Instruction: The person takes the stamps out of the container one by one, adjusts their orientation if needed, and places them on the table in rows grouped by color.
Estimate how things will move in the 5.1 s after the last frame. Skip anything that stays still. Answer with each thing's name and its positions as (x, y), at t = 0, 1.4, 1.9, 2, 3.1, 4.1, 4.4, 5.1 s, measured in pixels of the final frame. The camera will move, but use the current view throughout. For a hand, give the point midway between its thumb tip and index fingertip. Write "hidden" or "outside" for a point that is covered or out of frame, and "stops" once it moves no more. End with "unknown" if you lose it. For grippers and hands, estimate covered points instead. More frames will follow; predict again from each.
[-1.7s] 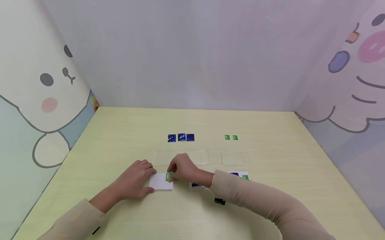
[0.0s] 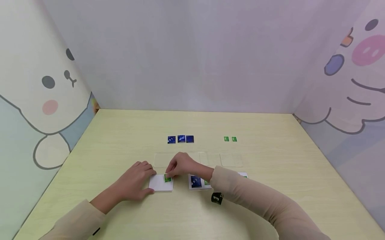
small green stamp: (168, 178) (171, 173) (172, 170) (173, 170) (179, 164) (187, 156) (189, 155) (196, 153)
right hand: (165, 178) (170, 171) (172, 168) (172, 168) (179, 162) (187, 155) (190, 154) (197, 151)

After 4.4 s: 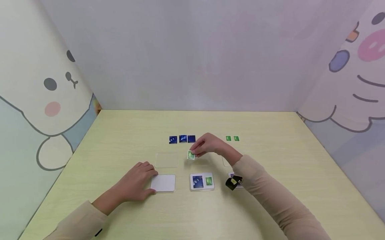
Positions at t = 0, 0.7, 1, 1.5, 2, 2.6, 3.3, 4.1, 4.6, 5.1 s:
small green stamp: (191, 155) (198, 153) (201, 152) (205, 152) (208, 148) (212, 143) (214, 140) (215, 139) (219, 139) (222, 138)
right hand: (191, 154) (198, 151) (201, 150) (205, 150) (209, 147) (213, 141) (216, 138) (217, 137) (220, 137) (223, 137)

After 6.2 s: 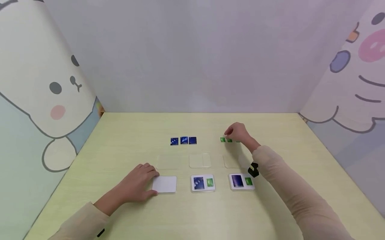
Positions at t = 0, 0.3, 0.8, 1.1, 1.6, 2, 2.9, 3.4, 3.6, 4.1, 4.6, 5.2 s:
left hand: (157, 187) (156, 187) (156, 187) (155, 186) (160, 183) (165, 182) (179, 177) (186, 178) (189, 178) (193, 179) (195, 182) (197, 185)
right hand: (227, 137) (229, 140) (231, 148) (230, 153) (229, 158) (227, 164) (217, 175) (215, 178) (214, 179) (213, 182) (210, 184) (209, 186)

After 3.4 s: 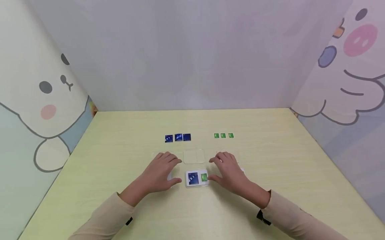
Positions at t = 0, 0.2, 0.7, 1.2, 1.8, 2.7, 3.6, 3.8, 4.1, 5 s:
left hand: (181, 173) (183, 174) (188, 175) (190, 177) stops
right hand: (209, 173) (208, 174) (207, 177) (204, 179) (203, 181) stops

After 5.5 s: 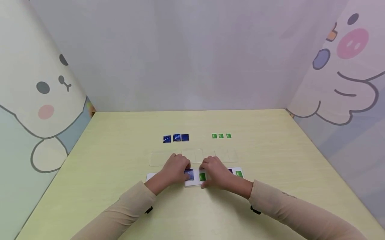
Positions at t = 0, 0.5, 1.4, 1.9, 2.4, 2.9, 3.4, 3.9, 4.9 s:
dark blue stamp with white spots: (189, 175) (189, 174) (189, 173) (188, 173) (183, 170) (178, 167) (172, 169) (168, 162) (162, 155)
left hand: (189, 177) (189, 176) (189, 172) (187, 171) (182, 168) (177, 166) (171, 166) (166, 160) (159, 152)

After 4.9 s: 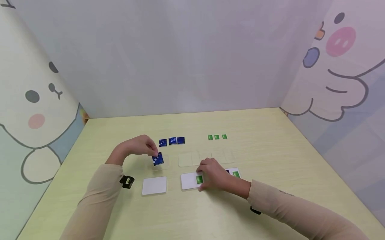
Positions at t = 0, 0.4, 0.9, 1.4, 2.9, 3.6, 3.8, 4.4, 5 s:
dark blue stamp with white spots: (158, 159) (155, 153) (152, 150) (151, 146) (153, 144) (151, 147) (151, 147) (151, 144) (152, 144)
left hand: (155, 156) (152, 152) (149, 149) (148, 143) (150, 143) (148, 144) (147, 145) (148, 142) (151, 141)

